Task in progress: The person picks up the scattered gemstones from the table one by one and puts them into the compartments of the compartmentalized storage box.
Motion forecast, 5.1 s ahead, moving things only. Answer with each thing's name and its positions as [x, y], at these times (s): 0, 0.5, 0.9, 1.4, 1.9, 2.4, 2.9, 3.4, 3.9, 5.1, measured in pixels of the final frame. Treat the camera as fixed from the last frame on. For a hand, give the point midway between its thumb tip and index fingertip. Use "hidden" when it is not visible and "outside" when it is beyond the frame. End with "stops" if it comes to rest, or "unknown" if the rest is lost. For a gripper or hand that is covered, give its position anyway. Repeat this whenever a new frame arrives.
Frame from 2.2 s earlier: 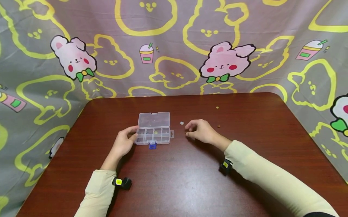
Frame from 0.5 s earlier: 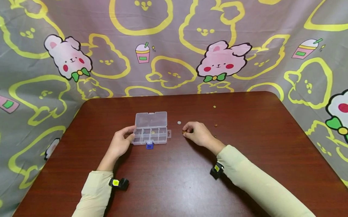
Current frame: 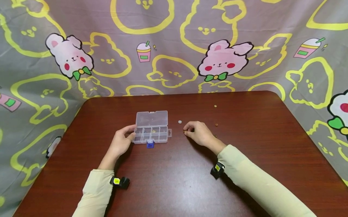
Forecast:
orange gemstone: [185, 131] [185, 130] [185, 130] [185, 129] [181, 129] [177, 129] [170, 128] [165, 128] [162, 128] [162, 130]
right hand: [184, 132] [184, 131] [184, 131] [184, 131] [181, 131] [177, 131] [170, 129] [164, 129] [161, 129] [165, 127]

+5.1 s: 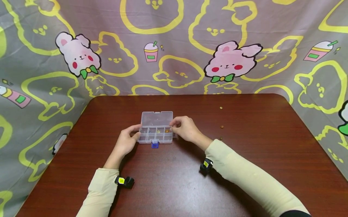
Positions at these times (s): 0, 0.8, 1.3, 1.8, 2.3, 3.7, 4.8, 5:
right hand: [170, 128] [182, 126] [184, 123] stops

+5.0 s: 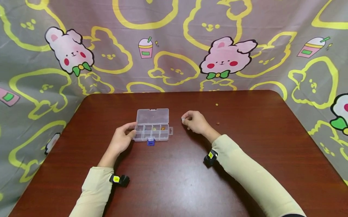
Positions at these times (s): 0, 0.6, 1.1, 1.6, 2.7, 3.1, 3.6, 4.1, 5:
white gemstone: [183, 121] [178, 124] [171, 126] [164, 126] [151, 132] [146, 131] [142, 133] [138, 135] [137, 134]
right hand: [183, 120] [177, 124] [170, 127] [163, 128] [151, 133] [146, 133] [141, 133] [137, 135] [136, 134]

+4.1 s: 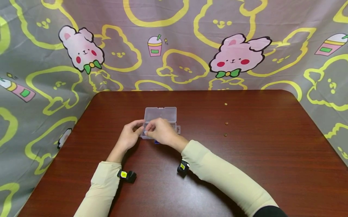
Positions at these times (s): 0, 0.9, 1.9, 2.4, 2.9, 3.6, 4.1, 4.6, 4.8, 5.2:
right hand: [145, 133] [144, 132] [160, 132] [187, 135] [213, 140] [226, 137] stops

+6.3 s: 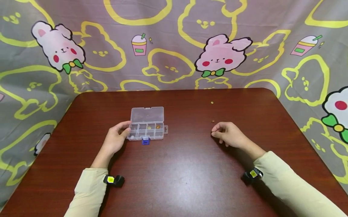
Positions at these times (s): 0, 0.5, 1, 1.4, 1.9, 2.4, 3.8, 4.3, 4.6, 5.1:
small olive-brown gemstone: [212, 132] [204, 132] [192, 131] [183, 131] [168, 133] [157, 133] [140, 131] [140, 132] [140, 133] [140, 135]
right hand: [213, 134] [204, 134] [193, 134] [183, 133] [168, 134] [156, 135] [140, 133] [139, 133] [140, 133] [146, 132]

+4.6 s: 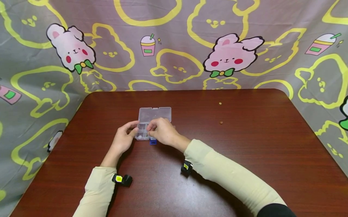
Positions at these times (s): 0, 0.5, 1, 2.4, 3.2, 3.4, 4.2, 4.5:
right hand: [147, 133] [154, 132] [168, 129] [225, 124] [222, 123] stops

